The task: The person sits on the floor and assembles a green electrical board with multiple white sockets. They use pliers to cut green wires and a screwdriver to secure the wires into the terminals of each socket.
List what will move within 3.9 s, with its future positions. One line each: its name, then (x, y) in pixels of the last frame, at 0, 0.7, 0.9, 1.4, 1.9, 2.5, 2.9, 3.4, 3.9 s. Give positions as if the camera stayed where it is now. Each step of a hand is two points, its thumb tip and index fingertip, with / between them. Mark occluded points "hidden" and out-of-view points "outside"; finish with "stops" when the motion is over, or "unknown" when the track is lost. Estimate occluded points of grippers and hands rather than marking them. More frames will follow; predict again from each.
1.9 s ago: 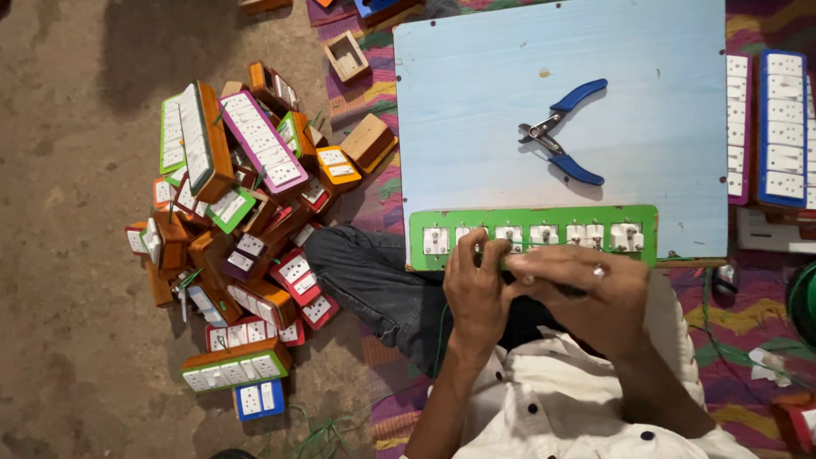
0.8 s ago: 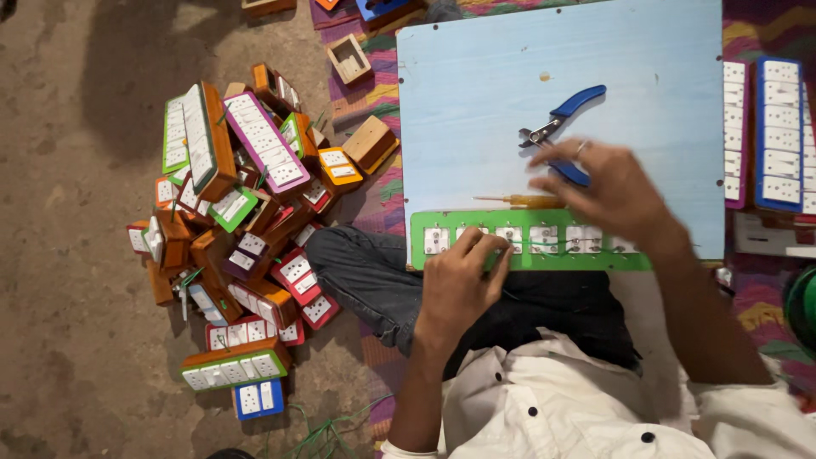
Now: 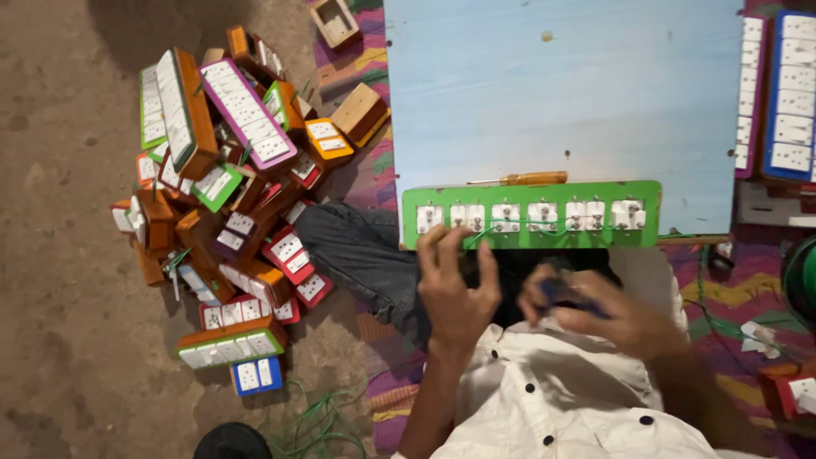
blue-handled wire cutter pliers: (561, 295) (504, 276) (514, 288) (532, 314) (550, 262) (552, 243) (639, 243) (555, 105) (555, 105)
orange-handled screwdriver: (523, 179) (523, 179) (523, 179) (523, 179) (523, 179) (523, 179) (523, 179) (520, 180) (617, 190)
long green wire: (474, 238) (477, 246) (485, 262) (500, 297) (475, 253) (491, 239) hidden hidden hidden
left hand: (482, 241)/(469, 231) (477, 252)/(468, 246) (485, 262)/(479, 252) (510, 296)/(473, 315) (488, 243)/(483, 234) (518, 237)/(501, 224) (548, 239)/(501, 231) (489, 234)/(462, 247) (491, 234)/(466, 245)
right hand: (561, 306)/(542, 297) (492, 287)/(499, 283) (500, 299)/(508, 278) (508, 317)/(524, 305) (542, 276)/(553, 222) (549, 265)/(540, 204) (582, 267)/(594, 221) (537, 180)/(531, 156) (584, 212)/(582, 190)

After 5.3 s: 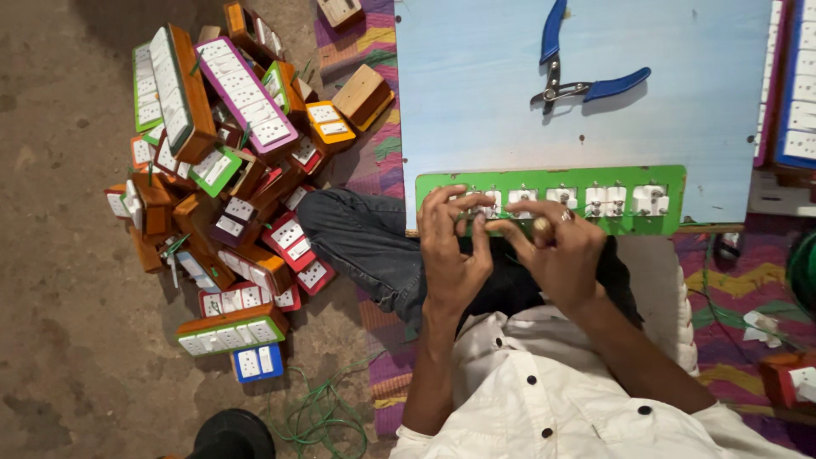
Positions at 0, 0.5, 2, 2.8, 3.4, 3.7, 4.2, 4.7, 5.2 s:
orange-handled screwdriver: (541, 227) (516, 224) (528, 239) (479, 237) (513, 217) (494, 224) hidden hidden hidden
left hand: (479, 217)/(477, 208) (493, 225)/(463, 232) (497, 241)/(481, 220) (492, 235)/(468, 230) (481, 221)/(449, 239) (481, 224)/(447, 240) (477, 236)/(446, 230) (451, 243)/(449, 218) (461, 244)/(459, 216)
right hand: (502, 219)/(514, 199) (526, 225)/(530, 211) (507, 257)/(494, 243) (513, 250)/(494, 230) (510, 218)/(515, 198) (485, 230)/(486, 207) (467, 271)/(447, 261) (475, 252)/(466, 257) (501, 224)/(465, 239)

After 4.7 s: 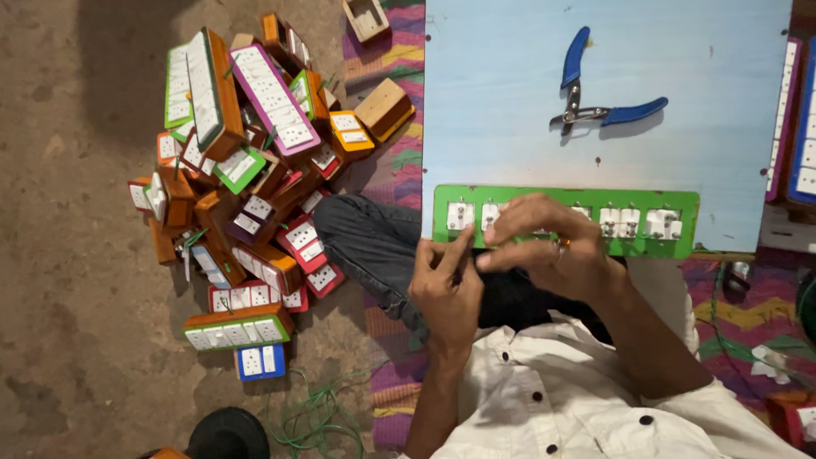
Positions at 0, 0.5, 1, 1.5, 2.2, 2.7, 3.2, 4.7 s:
left hand: (468, 250)/(469, 225) (477, 251)/(478, 224) (480, 254)/(478, 223) (479, 255)/(479, 223) (479, 256)/(473, 223) (477, 256)/(473, 224) (474, 241)/(472, 226) (497, 252)/(479, 232)
right hand: (495, 257)/(486, 261) (520, 233)/(486, 243) (511, 239)/(486, 250) (509, 240)/(489, 252) (506, 249)/(487, 251) (507, 255)/(489, 253) (509, 238)/(494, 240) (493, 262)/(481, 242)

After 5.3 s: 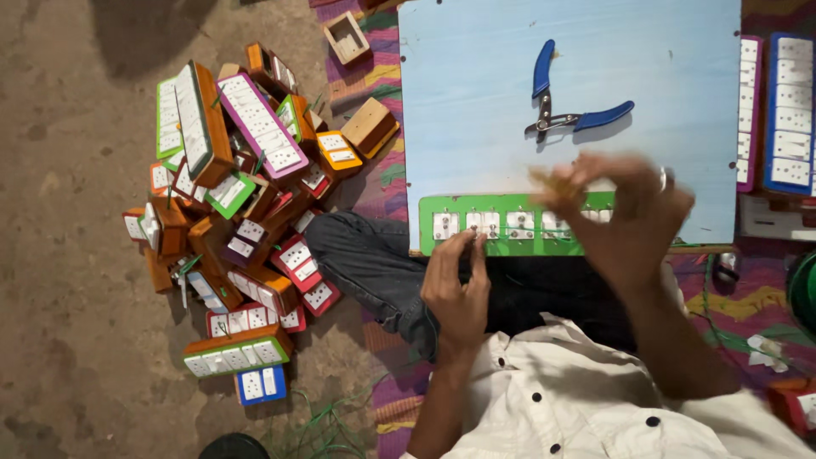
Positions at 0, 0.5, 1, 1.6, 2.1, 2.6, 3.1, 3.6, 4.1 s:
blue-handled wire cutter pliers: (553, 116) (572, 111) (648, 62) (459, 280) (452, 286) (476, 296) (489, 302) (501, 249) (522, 246)
orange-handled screwdriver: (556, 184) (515, 187) stops
long green wire: hidden (461, 255) (429, 259) (407, 275) (406, 289) (442, 282) (455, 298) (443, 253) (460, 244)
left hand: (481, 240)/(468, 233) (475, 243)/(462, 236) (431, 249)/(433, 231) (422, 255)/(384, 238) (423, 268)/(387, 265) (442, 281)/(411, 276) (460, 289)/(430, 310) (456, 240)/(445, 242) (486, 249)/(464, 238)
right hand: (531, 206)/(551, 186) (565, 163)/(543, 89) (637, 92)/(655, 36) (467, 305)/(451, 286) (446, 309)/(444, 269) (469, 308)/(468, 277) (481, 313)/(487, 293) (504, 269)/(501, 215) (519, 269)/(520, 225)

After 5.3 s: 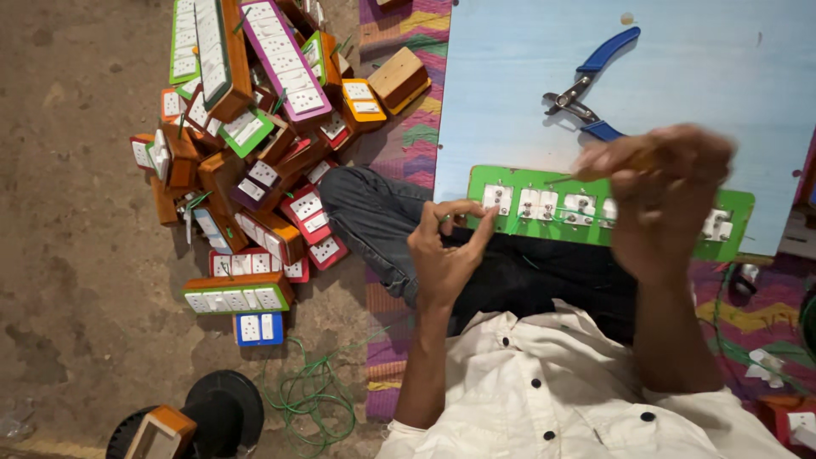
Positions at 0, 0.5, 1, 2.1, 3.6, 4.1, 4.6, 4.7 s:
orange-handled screwdriver: (618, 166) (535, 244) (521, 251) (530, 202) hidden hidden (558, 230) (621, 219)
left hand: (494, 210)/(466, 212) (486, 211)/(458, 216) (464, 211)/(447, 224) (500, 219)/(477, 214) (502, 228)/(481, 209) (495, 223)/(477, 209) (490, 215)/(482, 215) (489, 213)/(482, 215)
right hand: (601, 166)/(625, 132) (500, 230)/(509, 218) (498, 224)/(504, 216) (515, 208)/(535, 179) (500, 251)/(489, 243) (501, 247)/(485, 224) (544, 235)/(558, 218) (617, 219)/(635, 206)

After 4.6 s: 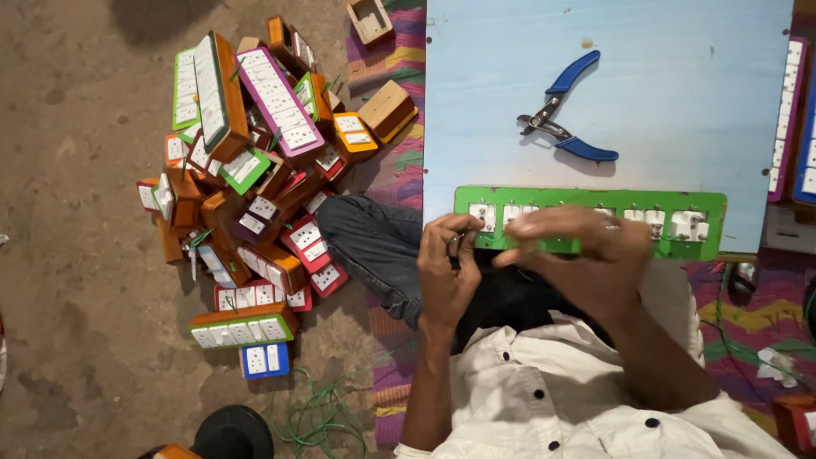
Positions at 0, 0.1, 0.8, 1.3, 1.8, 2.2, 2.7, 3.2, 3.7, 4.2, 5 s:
orange-handled screwdriver: (532, 242) (588, 228) (731, 244) (723, 246) (706, 254) (717, 252) (709, 250) (718, 251) (725, 258) (711, 263) (547, 184)
green electrical board with white sockets: (588, 223) (588, 223) (555, 222) stops
long green wire: (458, 241) (458, 237) (467, 349) (475, 338) (487, 340) (540, 313) (540, 311) (536, 312) (502, 327) (496, 328) (508, 323)
left hand: (474, 232)/(465, 232) (473, 230)/(466, 232) (684, 245)/(678, 226) (682, 245)/(675, 234) (685, 250)/(664, 237) (643, 268)/(658, 248) (643, 262)/(657, 246) (657, 254)/(672, 233) (655, 255)/(679, 240) (670, 257)/(674, 235) (682, 246)/(679, 233)
right hand: (521, 247)/(531, 231) (586, 229)/(600, 215) (750, 252)/(785, 235) (746, 248)/(757, 234) (726, 276)/(727, 266) (751, 259)/(739, 267) (746, 255)/(731, 265) (745, 259)/(753, 253) (754, 267)/(762, 254) outside/(763, 269) (548, 163)/(544, 98)

